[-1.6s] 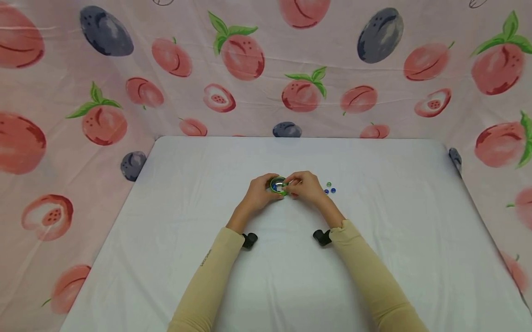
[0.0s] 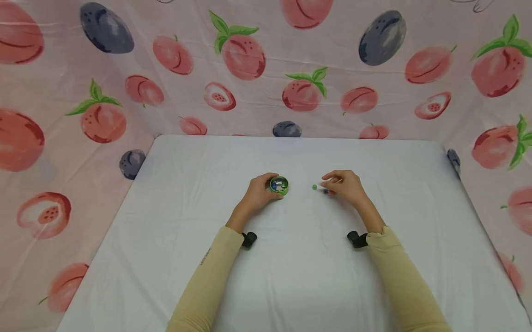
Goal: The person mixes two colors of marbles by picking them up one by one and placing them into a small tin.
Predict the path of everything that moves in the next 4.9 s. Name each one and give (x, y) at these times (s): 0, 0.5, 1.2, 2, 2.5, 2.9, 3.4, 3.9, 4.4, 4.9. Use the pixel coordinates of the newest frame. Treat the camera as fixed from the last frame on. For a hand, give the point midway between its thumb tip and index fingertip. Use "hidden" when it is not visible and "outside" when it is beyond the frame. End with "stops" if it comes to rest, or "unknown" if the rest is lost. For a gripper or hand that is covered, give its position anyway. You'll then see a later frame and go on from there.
blue glass marble: (332, 190) (332, 190) (332, 189) (329, 183) (317, 181) (304, 180) (293, 182) (284, 185) hidden hidden
right hand: (313, 182) (321, 187) (323, 190) (319, 185) (307, 182) (294, 181) (282, 184) (276, 186) (277, 186) (289, 181)

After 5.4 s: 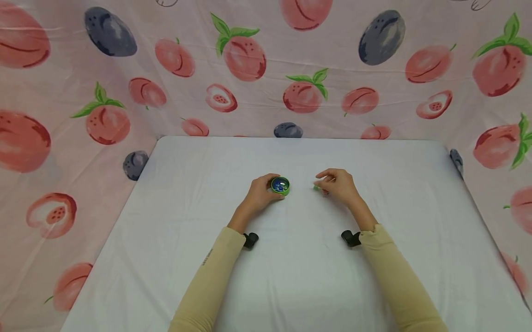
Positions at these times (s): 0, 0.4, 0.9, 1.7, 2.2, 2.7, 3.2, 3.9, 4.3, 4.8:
green glass marble: (330, 185) (330, 185) (330, 185) (330, 184) (323, 180) (310, 179) (297, 181) (287, 184) (284, 187) hidden
right hand: (307, 181) (317, 181) (320, 184) (319, 185) (313, 180) (300, 180) (287, 181) (279, 184) (279, 185) (287, 181)

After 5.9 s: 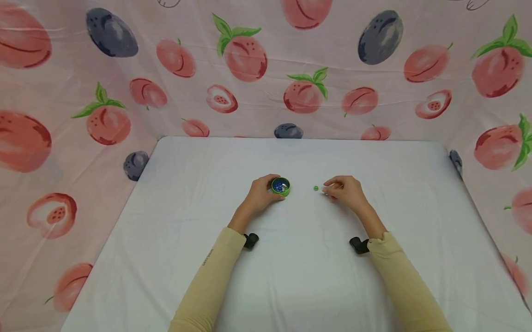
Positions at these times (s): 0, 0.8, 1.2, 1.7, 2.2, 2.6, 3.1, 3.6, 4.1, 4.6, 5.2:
blue glass marble: hidden (327, 192) (324, 188) (315, 182) (299, 181) (290, 182) (283, 186) hidden hidden hidden hidden
right hand: (315, 187) (317, 193) (315, 189) (305, 183) (289, 182) (280, 184) (277, 186) (287, 183) (302, 182) (306, 185) (306, 188)

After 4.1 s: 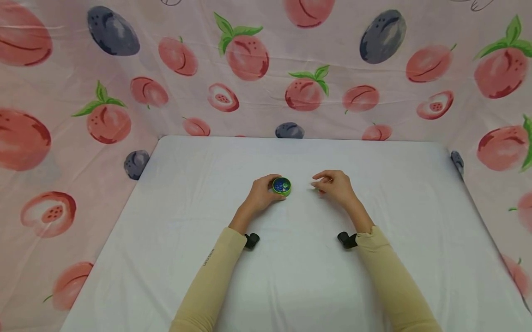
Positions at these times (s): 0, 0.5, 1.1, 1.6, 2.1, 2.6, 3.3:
green glass marble: (317, 188) (317, 188) (317, 188) (316, 188) (310, 182) (297, 181) (287, 185)
right hand: (304, 181) (308, 184) (307, 188) (306, 187) (299, 182) (287, 180) (277, 186)

